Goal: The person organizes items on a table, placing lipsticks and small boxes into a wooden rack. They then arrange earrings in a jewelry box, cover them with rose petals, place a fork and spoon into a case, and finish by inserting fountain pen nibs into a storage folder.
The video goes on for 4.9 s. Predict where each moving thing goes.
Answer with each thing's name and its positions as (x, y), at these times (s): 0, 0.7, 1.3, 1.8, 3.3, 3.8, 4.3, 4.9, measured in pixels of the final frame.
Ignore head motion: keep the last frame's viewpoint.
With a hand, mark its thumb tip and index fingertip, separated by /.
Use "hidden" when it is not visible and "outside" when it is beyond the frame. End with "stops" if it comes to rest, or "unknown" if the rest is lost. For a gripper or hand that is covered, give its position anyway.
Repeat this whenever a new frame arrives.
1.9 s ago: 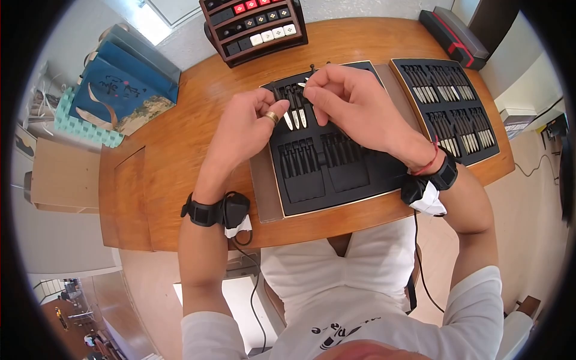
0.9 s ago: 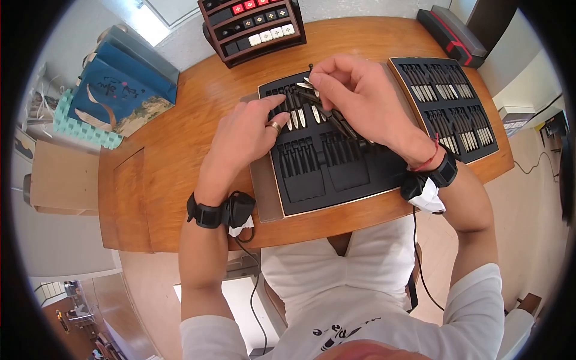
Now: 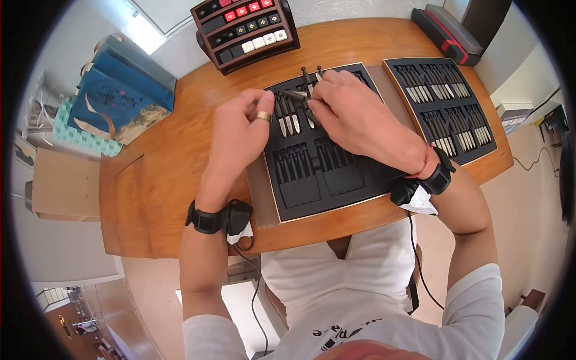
dark stick with white tip: hidden hidden hidden hidden (278, 99) (265, 118) (268, 120) hidden
left hand: (272, 93)/(272, 99) (265, 99)/(261, 112) (268, 110)/(264, 118) (273, 114)/(264, 123) (261, 117)/(254, 123) (269, 121)/(247, 145) (265, 114)/(258, 105) (259, 120)/(262, 116)
right hand: (318, 104)/(325, 103) (308, 109)/(310, 109) (307, 112)/(312, 113) (309, 106)/(315, 109) (322, 107)/(326, 98) (320, 109)/(325, 100) (320, 110)/(325, 101) (310, 99)/(312, 82)

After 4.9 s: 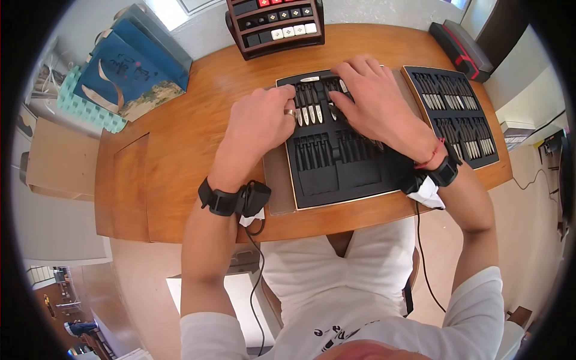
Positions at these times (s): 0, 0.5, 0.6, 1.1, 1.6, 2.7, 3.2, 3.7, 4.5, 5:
dark stick with white tip: (322, 78) (311, 86) (308, 87) (307, 157) (307, 168) stops
dark stick with white tip: hidden hidden hidden hidden hidden (341, 95) (319, 91) (320, 88) (309, 165) (302, 168)
left hand: (283, 106)/(285, 103) (283, 105)/(286, 99) (278, 101)/(282, 95) (291, 101)/(290, 102) (302, 139)/(295, 127) (313, 120)/(289, 128) (325, 107)/(327, 98) (302, 84)/(301, 88) (293, 159)/(288, 151) (297, 138)/(271, 142)
right hand: (339, 91)/(342, 75) (327, 84)/(326, 79) (317, 89)/(317, 82) (325, 156)/(317, 150) (331, 143)/(329, 139) (350, 99)/(361, 97) (329, 107)/(336, 102) (331, 102)/(333, 97) (313, 148)/(302, 142) (316, 143)/(304, 129)

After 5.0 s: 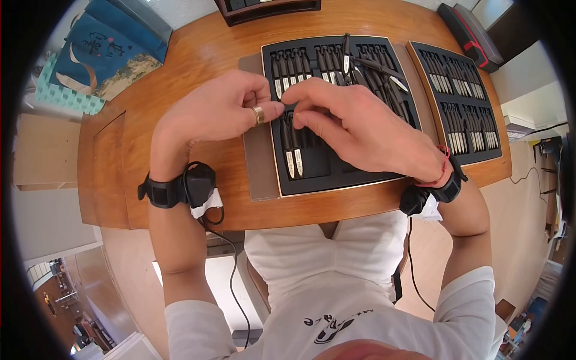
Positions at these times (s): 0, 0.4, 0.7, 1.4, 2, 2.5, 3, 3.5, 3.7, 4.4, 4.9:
dark stick with white tip: hidden hidden hidden hidden (363, 101) (328, 72) (325, 60) (321, 65) (321, 64) (306, 80) (322, 105)
left hand: (283, 113)/(252, 116) (286, 131)/(249, 114) (283, 121)/(250, 115) (281, 113)/(251, 115) (287, 79)/(265, 96) (317, 87)/(309, 92) (299, 76)/(294, 82) (304, 71)/(294, 79) (303, 72)/(292, 79) (291, 69)/(291, 73) (285, 93)/(297, 87)
right hand: (305, 120)/(291, 102) (314, 97)/(309, 89) (321, 81)/(318, 78) (361, 72)/(370, 61) (360, 58)/(371, 58) (335, 49)/(334, 56) (345, 39)/(343, 43) (333, 58)/(332, 53) (331, 61)/(334, 53) (322, 86)/(321, 76) (320, 112)/(315, 101)

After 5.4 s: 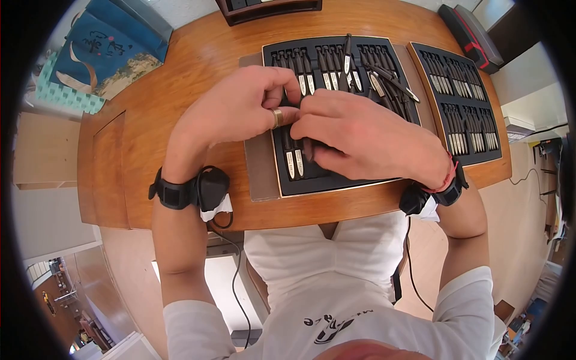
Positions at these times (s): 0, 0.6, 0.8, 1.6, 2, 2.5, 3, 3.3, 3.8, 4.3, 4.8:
dark stick with white tip: hidden hidden hidden hidden hidden (340, 101) (341, 92) (331, 70) (323, 89) (312, 146) (313, 149)
left hand: (287, 114)/(287, 104) (285, 127)/(285, 104) (285, 127)/(284, 104) (285, 128)/(282, 106) (285, 129)/(282, 108) (301, 133)/(280, 110) (300, 119)/(282, 113) (297, 109)/(284, 106) (294, 110)/(286, 101) (290, 109)/(285, 102) (294, 113)/(285, 104)
right hand: (315, 146)/(309, 134) (311, 166)/(316, 151) (312, 167)/(316, 148) (318, 170)/(311, 140) (315, 167)/(309, 140) (345, 70)/(361, 66) (340, 92)/(360, 90) (335, 78)/(348, 75) (317, 103)/(328, 99) (328, 142)/(323, 130) (320, 163)/(324, 146)

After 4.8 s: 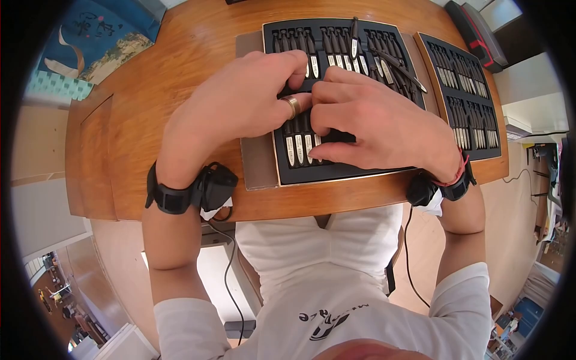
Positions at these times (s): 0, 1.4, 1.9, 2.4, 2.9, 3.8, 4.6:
left hand: (296, 95)/(287, 85) (310, 100)/(284, 84) unknown
right hand: (323, 150)/(330, 131) (353, 59)/(375, 61) (366, 71)/(370, 63) (352, 80)/(352, 71) (351, 88)/(354, 79) (346, 90)/(351, 83) (356, 79)/(352, 69)

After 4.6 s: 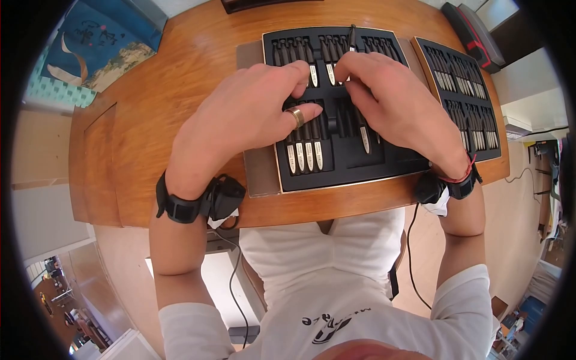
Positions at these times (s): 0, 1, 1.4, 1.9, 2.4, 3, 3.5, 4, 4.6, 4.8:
dark stick with white tip: (362, 124) (338, 107) (328, 135) (326, 139) stops
dark stick with white tip: (353, 43) (353, 43) (353, 43) (353, 43) (353, 43) (353, 46) (348, 59) (342, 76) (358, 85) (342, 94)
right hand: (353, 87)/(350, 77) (336, 75)/(346, 84) (330, 104)/(341, 106) (353, 73)/(361, 79) (370, 53)/(376, 55) (353, 74)/(355, 64) (359, 70)/(359, 61) (362, 69)/(358, 56) (368, 80)/(368, 67) (367, 69)/(368, 55)

